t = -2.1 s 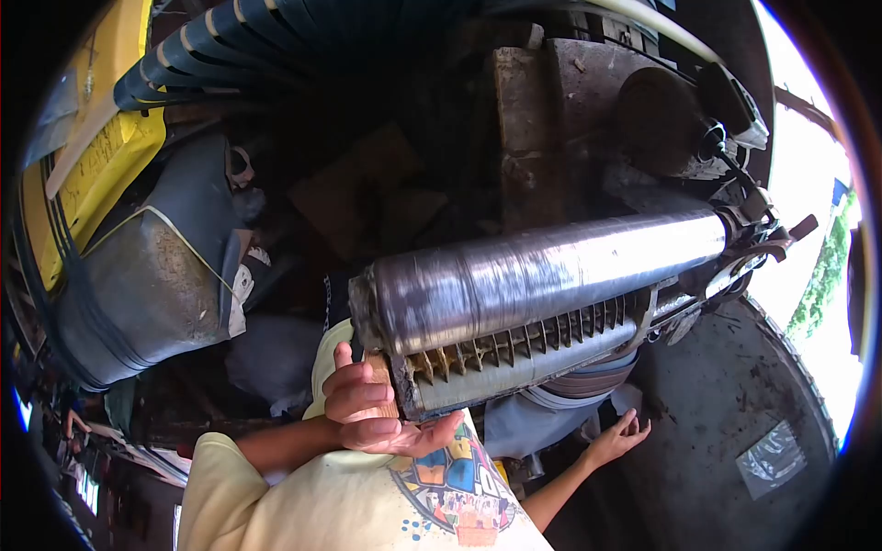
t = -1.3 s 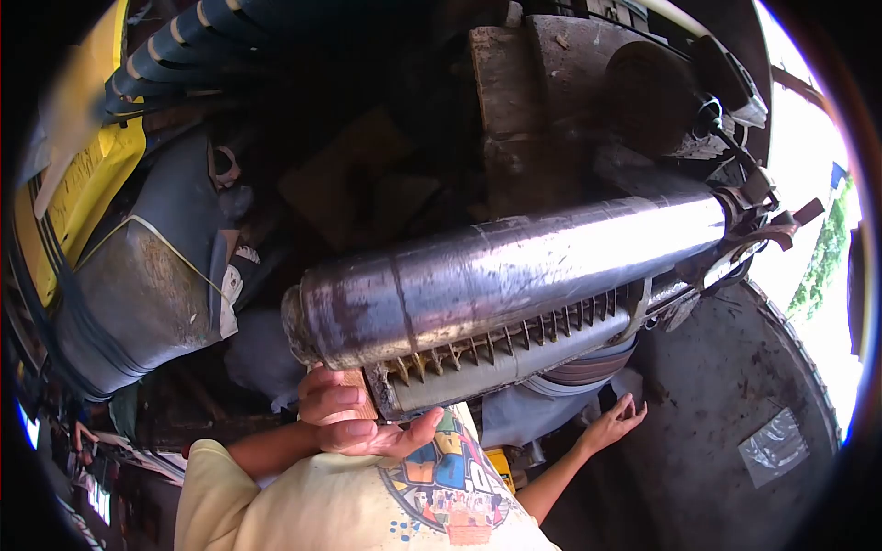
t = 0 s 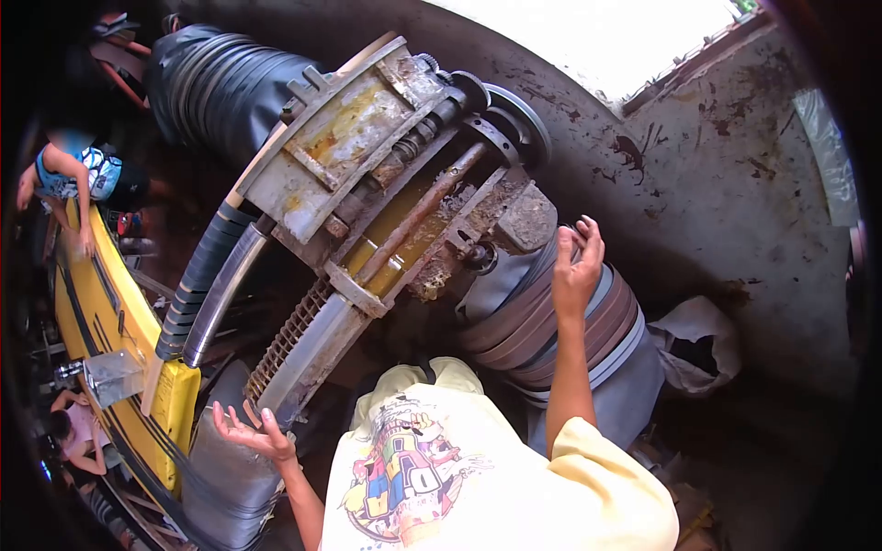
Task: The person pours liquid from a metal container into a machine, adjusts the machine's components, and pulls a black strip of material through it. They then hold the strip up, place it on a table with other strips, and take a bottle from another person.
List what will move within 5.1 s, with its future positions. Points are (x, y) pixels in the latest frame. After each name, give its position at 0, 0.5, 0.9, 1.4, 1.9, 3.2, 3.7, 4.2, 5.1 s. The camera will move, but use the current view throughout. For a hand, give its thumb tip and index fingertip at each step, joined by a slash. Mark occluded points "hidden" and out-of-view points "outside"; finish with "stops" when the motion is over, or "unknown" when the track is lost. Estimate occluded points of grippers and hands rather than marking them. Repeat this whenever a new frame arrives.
rectangular silver metal can: (113, 376) (113, 376) (113, 376) (113, 376) (113, 376) (113, 376) (110, 377) (88, 397) (370, 471)
round metal can cap: hidden hidden hidden hidden hidden (90, 418) (93, 398) (82, 442) (296, 521)
left hand: (263, 412)/(217, 407) (283, 439)/(227, 446) (345, 408)/(241, 385) (386, 506)/(375, 457) (465, 550)/(490, 534) (142, 423)/(135, 446) (109, 374)/(108, 405) (96, 425)/(89, 432) outside
right hand: (567, 230)/(587, 219) (548, 237)/(562, 217) (375, 415)/(367, 369) (409, 493)/(418, 444) (555, 514)/(573, 493) outside/(246, 528) (187, 468)/(177, 444) (131, 442)/(114, 418) (395, 526)/(348, 487)

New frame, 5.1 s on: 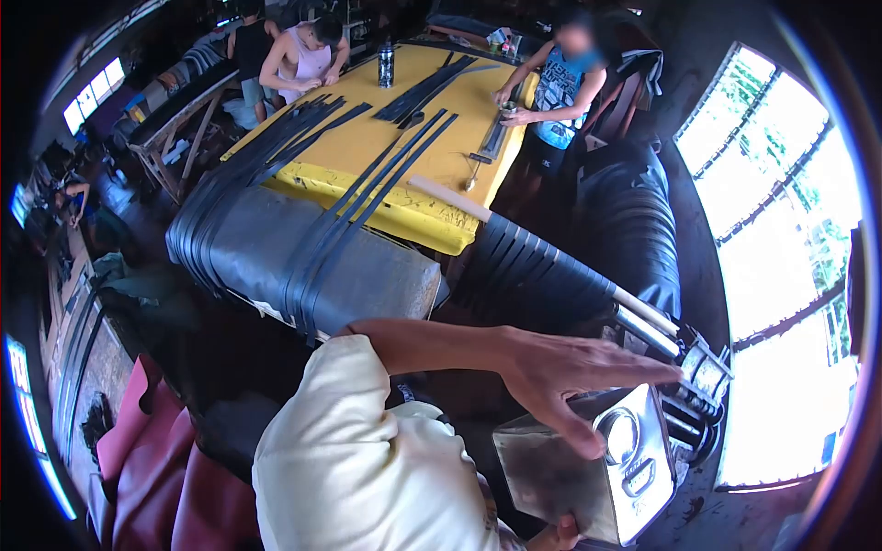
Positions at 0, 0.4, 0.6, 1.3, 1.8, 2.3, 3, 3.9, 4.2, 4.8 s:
rectangular silver metal can: (586, 468) (583, 538) (575, 550) (602, 513) (624, 475) (668, 519) (708, 526) (736, 465) (738, 458) (741, 450)
round metal can cap: (619, 434) (616, 500) outside (661, 452) (702, 416) (743, 487) (751, 491) (748, 430) (744, 423) (741, 417)
left hand: (587, 459)/(672, 376) outside/(624, 521) outside/(610, 513) (659, 459)/(636, 400) (638, 419)/(656, 446) (711, 483)/(722, 488) (723, 494)/(726, 493) (731, 442)/(731, 443) (728, 435)/(728, 437) (729, 429)/(729, 431)
right hand: (520, 512)/(584, 459) (518, 538)/(597, 494) (517, 550)/(605, 526) unknown

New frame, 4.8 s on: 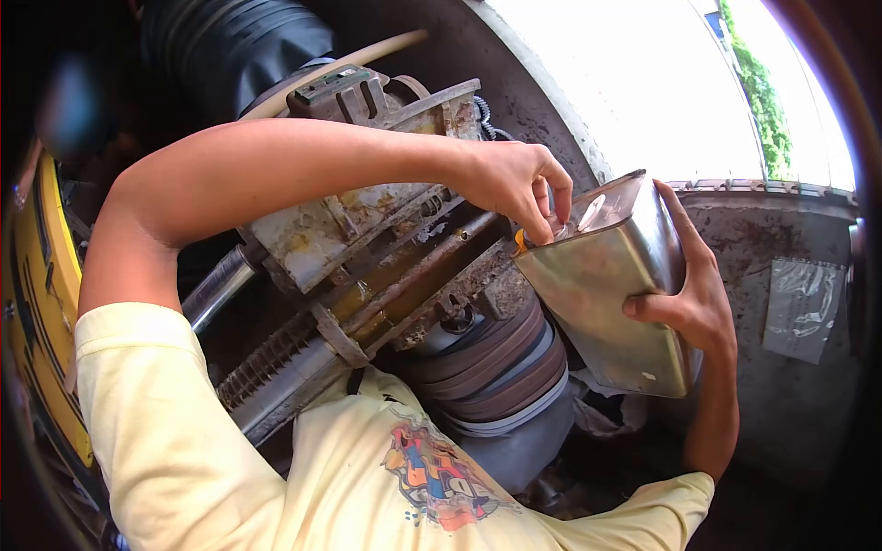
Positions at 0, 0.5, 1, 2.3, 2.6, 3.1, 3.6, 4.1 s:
left hand: (544, 242)/(551, 226) (545, 247)/(551, 230) (545, 251)/(551, 233) (542, 256)/(549, 232) (541, 251)/(549, 231) (543, 256)/(552, 232) (546, 247)/(562, 230) (530, 227)/(568, 231)
right hand: (641, 307)/(661, 180) (646, 308)/(656, 178) (647, 309)/(656, 178) (648, 306)/(650, 172) (651, 304)/(649, 171) (652, 308)/(652, 173) (658, 308)/(661, 173) (653, 324)/(668, 192)

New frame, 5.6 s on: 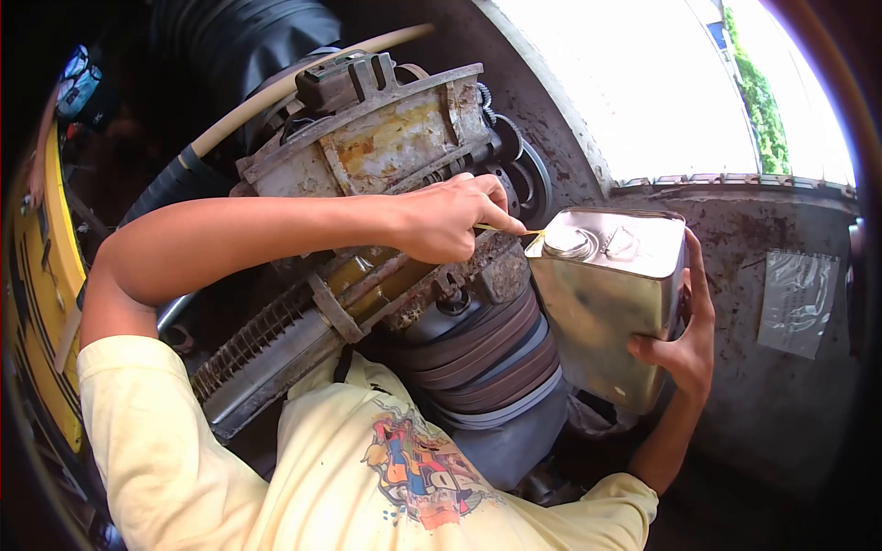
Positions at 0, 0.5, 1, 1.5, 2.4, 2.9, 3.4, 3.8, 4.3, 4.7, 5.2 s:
rectangular silver metal can: (606, 300) (603, 311) (592, 306) (590, 298) (599, 360) (590, 398) (581, 430) (582, 435) (582, 443) (578, 451) (570, 477)
round metal can cap: (566, 240) (565, 246) (548, 251) (546, 239) (564, 301) (561, 346) (557, 388) (562, 394) (562, 403) (565, 410) (559, 438)
left hand: (458, 232)/(520, 236) (446, 234)/(495, 225) (469, 239)/(525, 229) (452, 240)/(505, 232) (390, 291)/(430, 268) (377, 338)/(387, 298) (378, 341)/(387, 300) (385, 339)/(387, 300) (378, 356)/(383, 318) (321, 545)/(330, 506) (272, 414)/(267, 378)
right hand: (640, 343)/(684, 228) (632, 352)/(684, 242) (617, 349)/(671, 232) (617, 340)/(671, 224) (622, 411)/(688, 302) unknown

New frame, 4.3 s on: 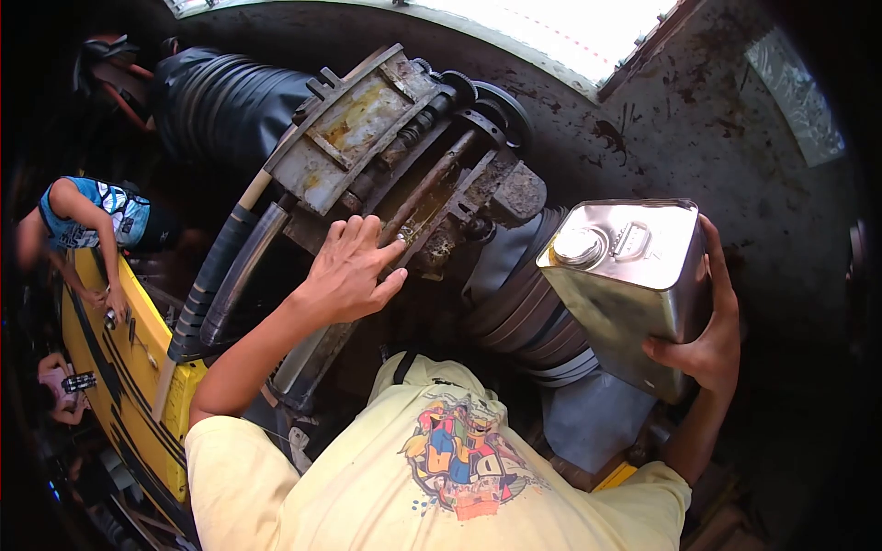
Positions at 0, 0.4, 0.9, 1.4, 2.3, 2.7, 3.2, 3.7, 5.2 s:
rectangular silver metal can: (627, 289) (633, 308) (644, 352) (658, 417) outside (535, 549) (537, 537) (536, 524) (110, 439)
round metal can cap: (575, 244) (586, 264) (596, 321) (687, 413) outside outside outside (544, 535) (95, 450)
left hand: (399, 278)/(398, 246) (238, 298)/(227, 191) (316, 355)/(309, 322) (335, 381)/(325, 350) (537, 548)/(545, 489) outside/(545, 516) outside/(553, 504) outside/(510, 508) (225, 473)/(214, 467)
right hand: (657, 344)/(699, 215) (661, 360)/(711, 234) (663, 406)/(725, 288) (646, 472)/(727, 418) outside outside (499, 547)/(558, 542) (507, 547)/(566, 540) (118, 448)/(94, 419)

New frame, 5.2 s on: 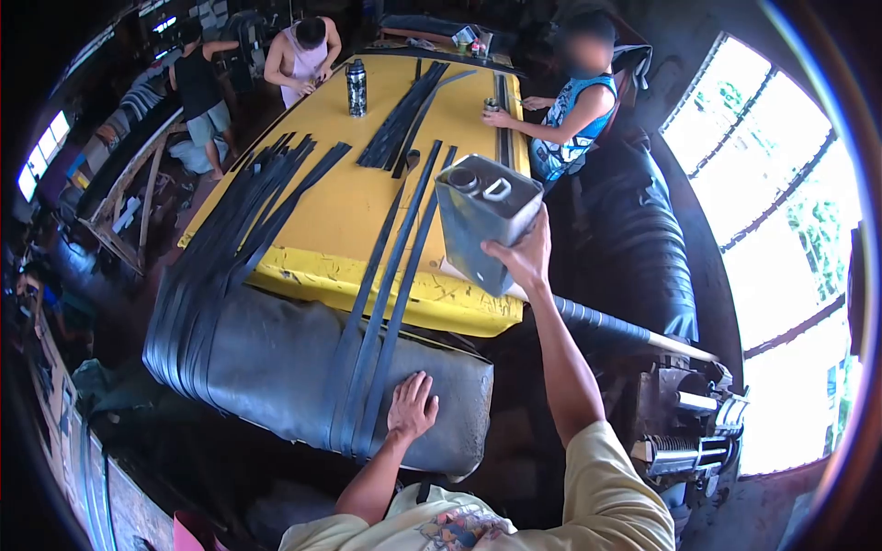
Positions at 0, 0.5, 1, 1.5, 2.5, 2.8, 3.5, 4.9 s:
rectangular silver metal can: (485, 220) (468, 208) (485, 220) stops
left hand: (436, 400)/(428, 378) (437, 398)/(430, 378) (436, 397)/(432, 381) (434, 398)/(429, 381) (714, 353)/(706, 350) (751, 369)/(734, 370) (735, 384)/(711, 388) (750, 410)/(727, 400)
right hand: (486, 242)/(525, 201) (461, 225)/(506, 201) (474, 306)/(509, 288) (539, 504)/(547, 493) (664, 525)/(671, 519) (696, 511)/(701, 508) (724, 480)/(724, 479) (724, 477)/(724, 477)

